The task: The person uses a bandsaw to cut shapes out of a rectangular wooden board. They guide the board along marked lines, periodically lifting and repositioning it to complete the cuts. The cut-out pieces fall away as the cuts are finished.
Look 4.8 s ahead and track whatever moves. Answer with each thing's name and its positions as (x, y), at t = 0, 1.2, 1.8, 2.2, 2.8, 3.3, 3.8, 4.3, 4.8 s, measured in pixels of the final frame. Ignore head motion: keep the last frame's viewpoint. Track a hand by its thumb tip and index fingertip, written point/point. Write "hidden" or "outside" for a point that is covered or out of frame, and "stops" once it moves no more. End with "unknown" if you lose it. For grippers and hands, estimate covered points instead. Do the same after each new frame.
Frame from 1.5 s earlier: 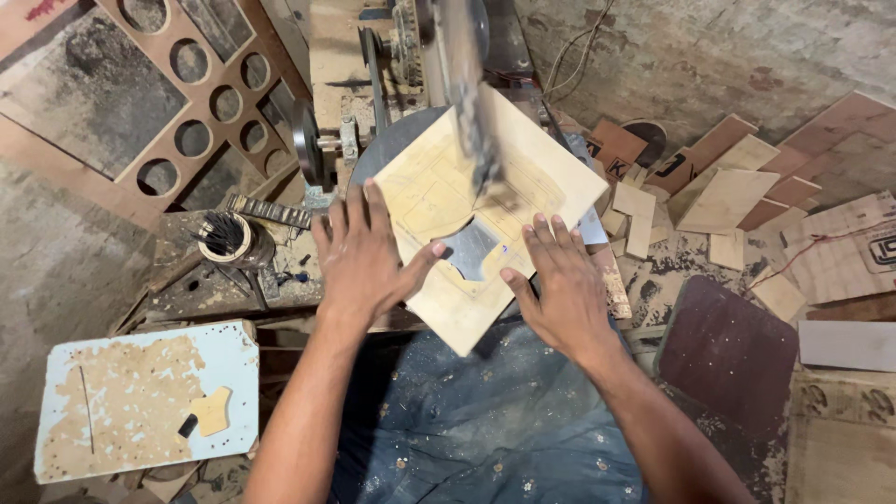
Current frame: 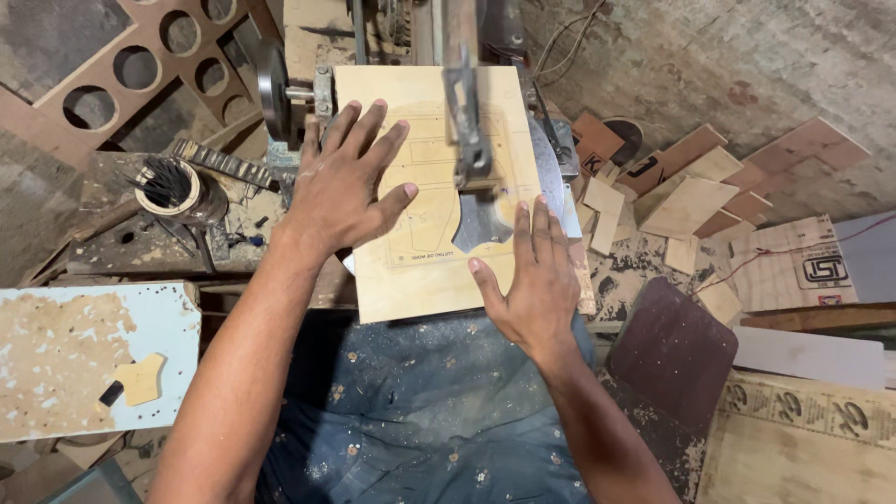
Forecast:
rectangular wooden board with marked pattern: (448, 193) (436, 184) (433, 180) (433, 177) (432, 173) stops
left hand: (411, 188)/(399, 125) (421, 197)/(387, 120) (418, 192)/(379, 123) (414, 189)/(374, 123) (412, 183)/(368, 121) (411, 177)/(364, 120) (408, 179)/(361, 120) (405, 176)/(361, 119) (457, 286)/(374, 190)
right hand: (476, 263)/(526, 205) (486, 243)/(529, 186) (490, 234)/(525, 171) (489, 228)/(522, 162) (490, 222)/(519, 154) (489, 216)/(516, 145) (489, 212)/(510, 142) (485, 211)/(506, 141) (483, 217)/(505, 144)

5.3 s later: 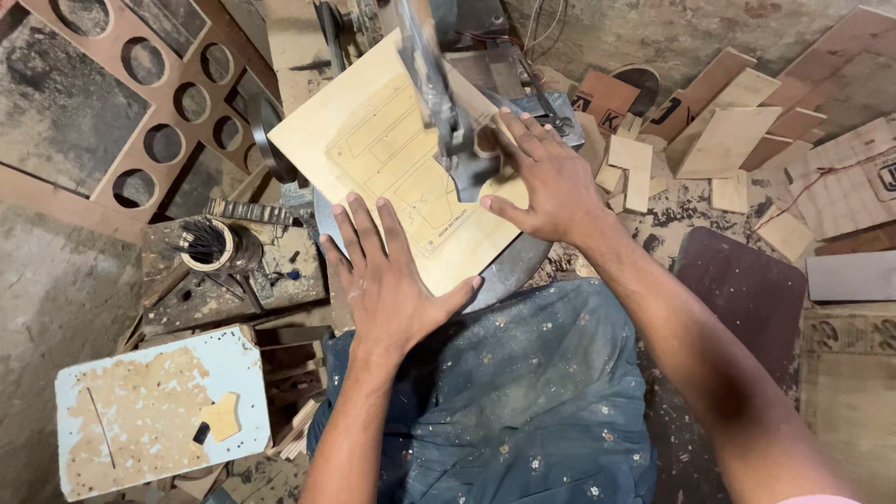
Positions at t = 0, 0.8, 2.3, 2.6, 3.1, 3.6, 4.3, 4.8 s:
rectangular wooden board with marked pattern: (417, 165) (409, 168) (405, 157) (405, 157) (398, 157) (389, 160) (376, 186) (369, 196)
left hand: (474, 282)/(374, 201) (470, 274)/(375, 196) (465, 261)/(369, 184) (470, 258)/(369, 188) (467, 263)/(376, 194) (462, 277)/(379, 206) (485, 260)/(397, 227) (419, 298)/(383, 234)
right hand: (482, 201)/(503, 119) (483, 198)/(489, 121) (479, 189)/(486, 113) (480, 179)/(479, 106) (453, 255)/(484, 188) (457, 253)/(487, 184) (475, 223)/(481, 164) (473, 207)/(479, 169)

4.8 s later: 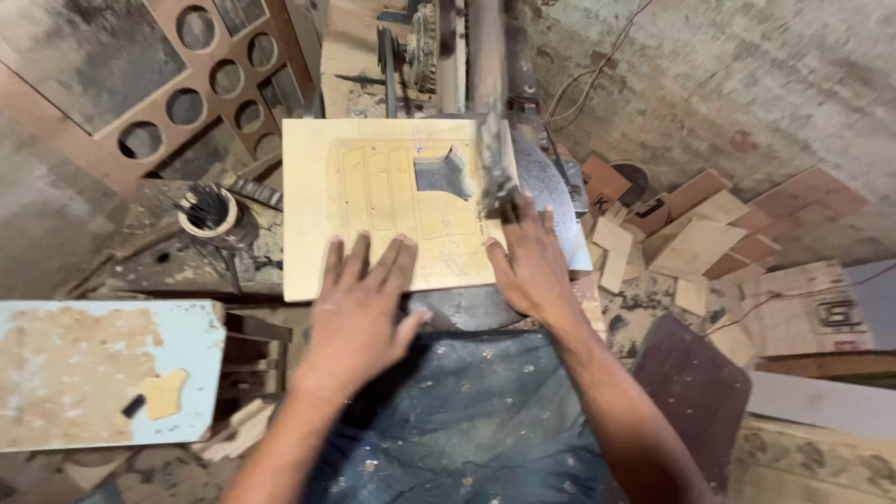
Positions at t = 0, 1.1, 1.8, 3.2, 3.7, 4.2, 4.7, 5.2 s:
rectangular wooden board with marked pattern: (400, 207) (395, 214) (392, 211) (400, 232) (409, 257) (425, 283) (436, 295) (431, 300)
left hand: (425, 313)/(408, 243) (363, 286)/(405, 237) (367, 281)/(408, 227) (335, 220)/(327, 166) (334, 296)/(302, 236) (402, 403)/(345, 318) (398, 421)/(371, 348) (385, 428)/(365, 354)
right hand: (490, 243)/(501, 211) (494, 233)/(500, 199) (494, 225)/(503, 209) (495, 258)/(503, 212) (501, 245)/(495, 220) (501, 233)/(490, 212) (498, 228)/(481, 191) (490, 227)/(471, 205)

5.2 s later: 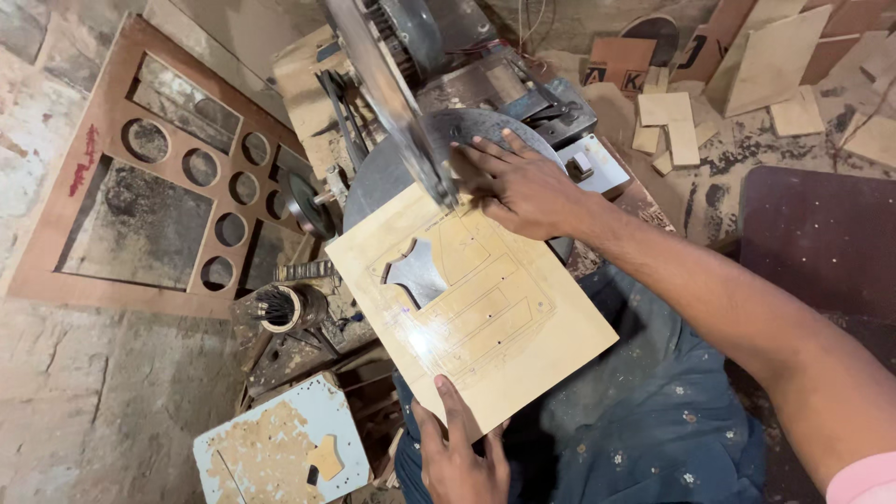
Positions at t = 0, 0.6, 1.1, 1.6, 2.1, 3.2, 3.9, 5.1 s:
rectangular wooden board with marked pattern: (469, 297) (468, 293) (466, 292) (463, 286) (456, 280) (448, 264) (443, 254) (433, 261)
left hand: (489, 423)/(437, 370) (482, 420)/(430, 367) (477, 419)/(428, 364) (473, 411)/(421, 356) (465, 404)/(414, 352) (499, 286)/(445, 227) (488, 273)/(441, 219) (484, 274)/(440, 221)
right hand: (485, 202)/(462, 190) (490, 200)/(478, 191) (491, 199)/(488, 192) (490, 196)/(482, 185) (491, 192)/(476, 178) (494, 182)/(483, 172) (494, 172)/(484, 157) (594, 131)/(594, 118)

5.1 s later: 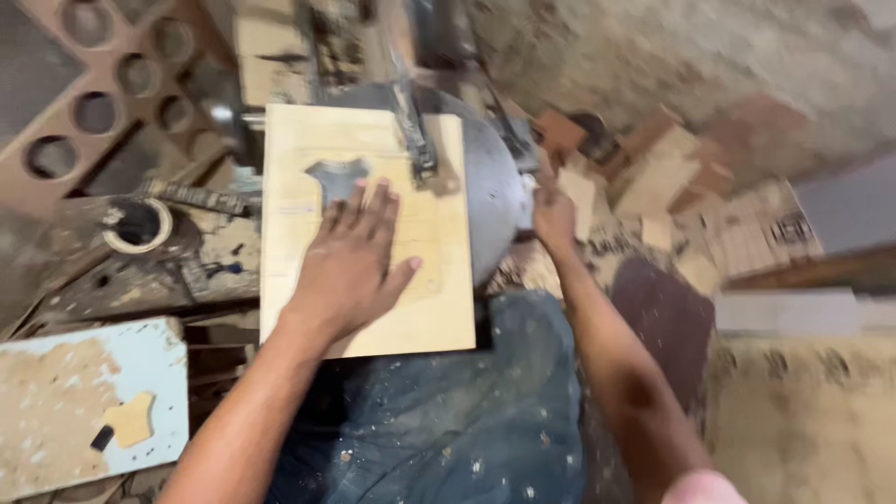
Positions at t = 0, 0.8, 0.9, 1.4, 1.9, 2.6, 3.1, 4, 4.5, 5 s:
rectangular wooden board with marked pattern: (367, 228) (370, 238) (371, 246) (369, 240) (383, 248) (408, 236) (417, 199) (377, 217) (377, 175) (378, 191)
small tapered wooden cut-out piece: hidden hidden hidden hidden hidden hidden (115, 386) (121, 420) stops
left hand: (413, 258)/(388, 193) (424, 270)/(386, 198) (432, 283)/(386, 208) (441, 290)/(405, 190) (325, 216)/(335, 212) (352, 223)/(337, 191) (146, 366)/(95, 380) (383, 358)/(397, 335) (456, 272)/(419, 221) (439, 305)/(400, 239)
right hand: (535, 177)/(537, 167) (483, 303)/(450, 320) (463, 316)/(433, 331) (456, 320)/(437, 321) (485, 317)/(459, 320) (512, 308)/(483, 316) (532, 272)/(493, 282) outside outside (796, 373)/(737, 370)

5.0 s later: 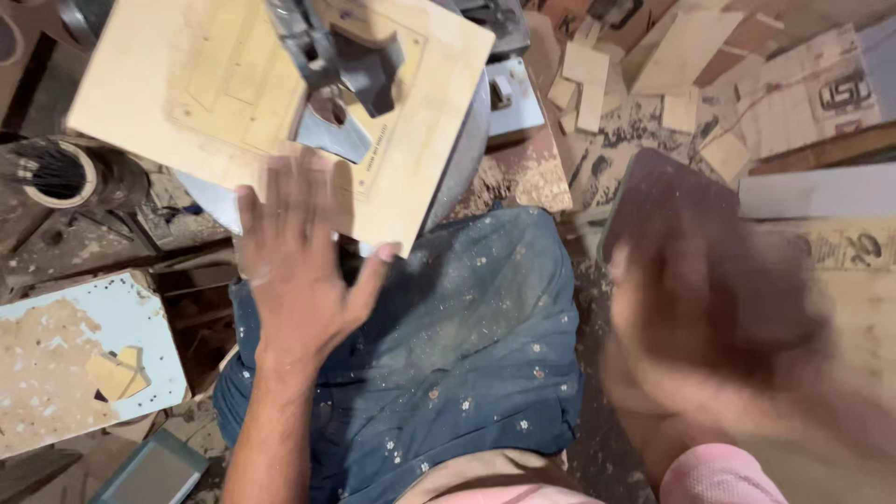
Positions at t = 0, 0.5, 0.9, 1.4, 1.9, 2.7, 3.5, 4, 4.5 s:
rectangular wooden board with marked pattern: (287, 105) (289, 71) (290, 62) (291, 59) (288, 39) (293, 21) (285, 10) (283, 14) (278, 7)
left hand: (394, 244)/(332, 167) (405, 240)/(276, 143) (404, 235)/(275, 134) (408, 233)/(272, 122) (366, 205)/(312, 82) (355, 192)/(313, 70) (356, 184)/(311, 65) (361, 177)/(307, 63) (360, 173)/(303, 59)
right hand: (839, 313)/(758, 317) (498, 131)/(501, 85) (499, 129)/(500, 86) (415, 144)/(407, 77) (401, 118)/(407, 93) (396, 109)/(394, 52) (397, 101)/(405, 69) (399, 95)/(401, 69) (395, 88)/(398, 71)

